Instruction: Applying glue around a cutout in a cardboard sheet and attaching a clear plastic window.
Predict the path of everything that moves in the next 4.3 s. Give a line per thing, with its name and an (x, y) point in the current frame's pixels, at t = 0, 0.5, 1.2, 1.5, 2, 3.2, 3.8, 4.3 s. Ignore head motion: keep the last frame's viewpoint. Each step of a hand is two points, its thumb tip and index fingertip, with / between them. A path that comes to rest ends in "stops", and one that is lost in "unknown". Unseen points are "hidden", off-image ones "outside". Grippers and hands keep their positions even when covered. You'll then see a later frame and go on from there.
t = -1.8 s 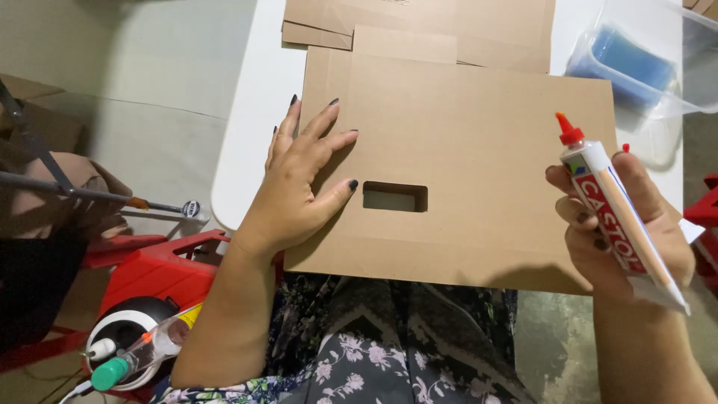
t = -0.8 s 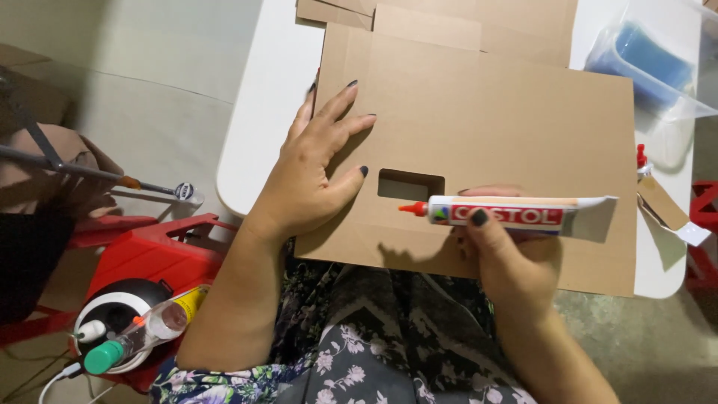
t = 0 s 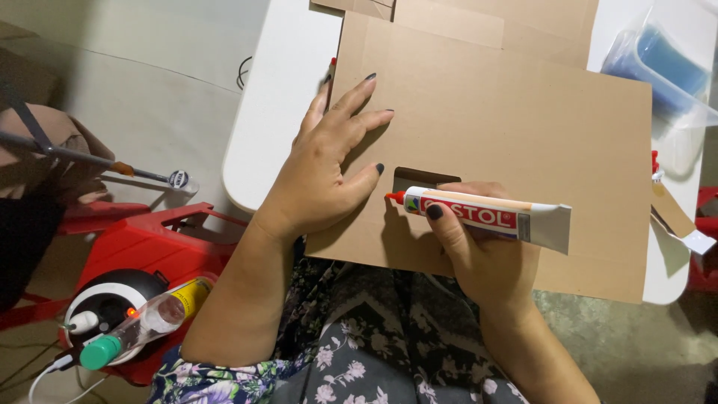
Castol glue tube with red nozzle: (482, 214) (475, 206) (477, 205) (476, 198) (475, 192) (523, 200) (560, 203) (575, 216)
right hand: (438, 204)/(441, 196) (429, 197)/(437, 185) (430, 196)/(436, 186) (429, 187)/(435, 180) (433, 179)/(437, 172) (474, 180)/(477, 178) (465, 184)/(497, 178) (480, 195)/(512, 187)

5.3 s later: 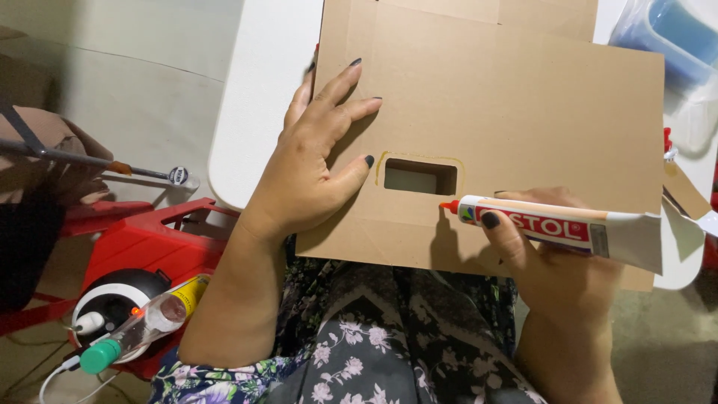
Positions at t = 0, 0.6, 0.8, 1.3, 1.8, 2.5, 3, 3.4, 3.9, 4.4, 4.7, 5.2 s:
Castol glue tube with red nozzle: (554, 227) (505, 211) (486, 208) (468, 200) (477, 207) (524, 210) (549, 213) (562, 213) (594, 209) (632, 103) (548, 114) (471, 120)
left hand: (365, 156)/(381, 105) (351, 148)/(378, 106) (351, 147)/(378, 106) (352, 149)/(377, 105) (351, 148)/(379, 105) (352, 147)/(379, 107) (352, 148)/(379, 109) (350, 149)/(378, 107) (351, 150)/(379, 107) (369, 208)/(367, 135) stops
right hand: (492, 213)/(502, 207) (447, 203)/(450, 197) (429, 202)/(431, 196) (418, 193)/(419, 181) (422, 201)/(428, 195) (459, 201)/(470, 200) (480, 205)/(495, 204) (492, 203)/(508, 206) (526, 196)/(538, 189) (600, 105)/(589, 111) (478, 134)/(483, 123) (416, 140)/(428, 140)

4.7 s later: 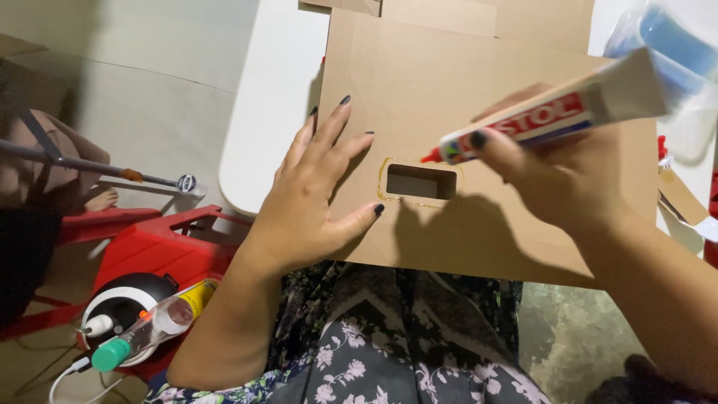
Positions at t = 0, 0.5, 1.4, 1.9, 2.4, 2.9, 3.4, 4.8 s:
Castol glue tube with red nozzle: (544, 117) (471, 123) (489, 121) (481, 120) (468, 125) (471, 124) (490, 123) (593, 124)
right hand: (478, 137)/(483, 127) (419, 142)/(430, 143) (436, 140)/(456, 154) (430, 140)/(444, 149) (415, 144)/(429, 151) (418, 142)/(434, 147) (438, 140)/(458, 151) (523, 126)/(536, 124)

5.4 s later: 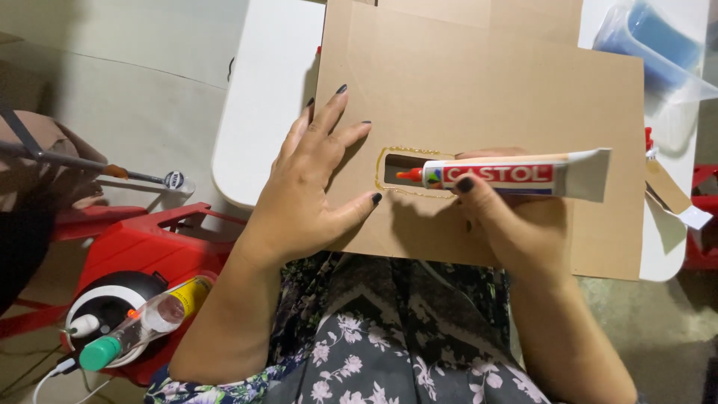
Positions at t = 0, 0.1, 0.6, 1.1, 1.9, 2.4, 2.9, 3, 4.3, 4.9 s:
Castol glue tube with red nozzle: (510, 175) (539, 168) (582, 189) (560, 180) (623, 227) (690, 205) hidden hidden (715, 196) (715, 196)
clear plastic window piece: hidden hidden hidden hidden hidden hidden hidden hidden (672, 47) (527, 128)
left hand: (374, 195)/(371, 128) (374, 195)/(371, 130) (371, 196)/(371, 130) (374, 194)/(371, 129) (368, 199)/(362, 136) (515, 276)/(544, 222) (528, 270)/(548, 235) (517, 289)/(544, 242) (515, 233)/(528, 181) (548, 104)/(534, 68)
right hand: (466, 180)/(464, 163) (522, 167)/(510, 157) (512, 186)/(519, 182) (498, 183)/(513, 191) (564, 219)/(601, 196) (639, 201)/(660, 187) (643, 201)/(622, 182) (675, 212)/(632, 188) (687, 24)/(683, 20) (549, 116)/(526, 118)

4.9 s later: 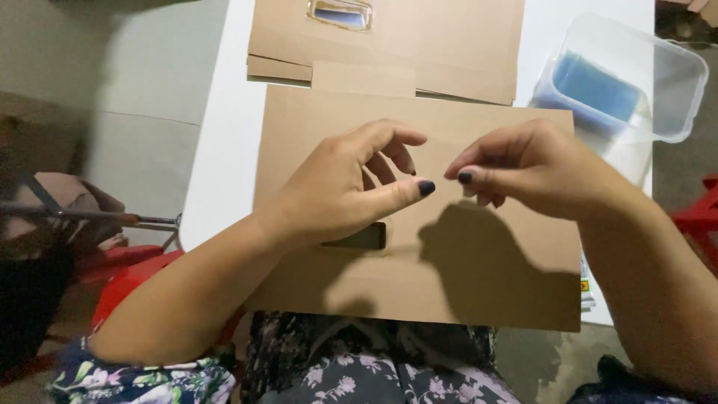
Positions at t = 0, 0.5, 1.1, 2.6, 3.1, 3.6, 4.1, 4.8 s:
clear plastic window piece: (447, 189) (387, 196) (348, 238) (354, 229) stops
left hand: (425, 186)/(426, 146) (350, 186)/(353, 186) (308, 230)/(302, 229) (312, 224)/(312, 177) (314, 222)/(314, 184) (286, 225)/(290, 191) (374, 318)/(359, 252) (395, 339)/(375, 219)
right hand: (463, 178)/(448, 178) (422, 203)/(415, 188) (379, 236)/(372, 236) (391, 297)/(392, 254) (385, 300)/(389, 253) (387, 301)/(393, 250) (445, 272)/(446, 244) (440, 276)/(450, 244)

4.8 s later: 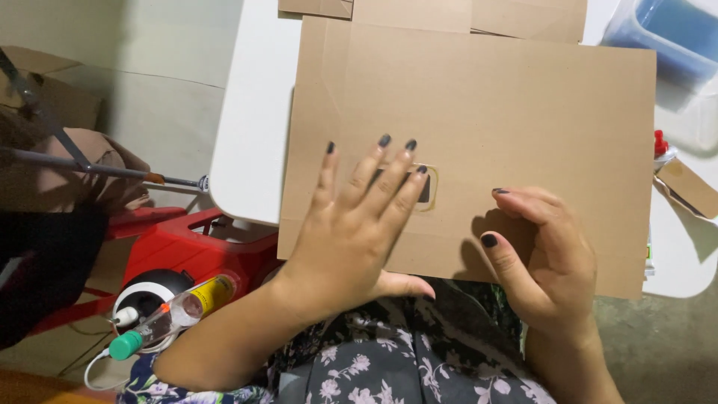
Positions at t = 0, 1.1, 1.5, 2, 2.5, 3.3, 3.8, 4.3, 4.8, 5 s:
left hand: (437, 299)/(421, 171) (450, 291)/(432, 173) (450, 289)/(433, 173) (442, 281)/(420, 186) (437, 306)/(444, 239) (434, 274)/(446, 237) (435, 310)/(437, 240) (371, 294)/(340, 181) (363, 292)/(339, 169) (361, 282)/(353, 165)
right hand: (491, 235)/(505, 199) (491, 235)/(503, 199) (525, 223)/(521, 200) (544, 237)/(540, 238) (505, 235)/(509, 212) (492, 233)/(498, 198) (478, 245)/(483, 201) (425, 302)/(439, 232) (422, 305)/(439, 225) (420, 305)/(435, 223)

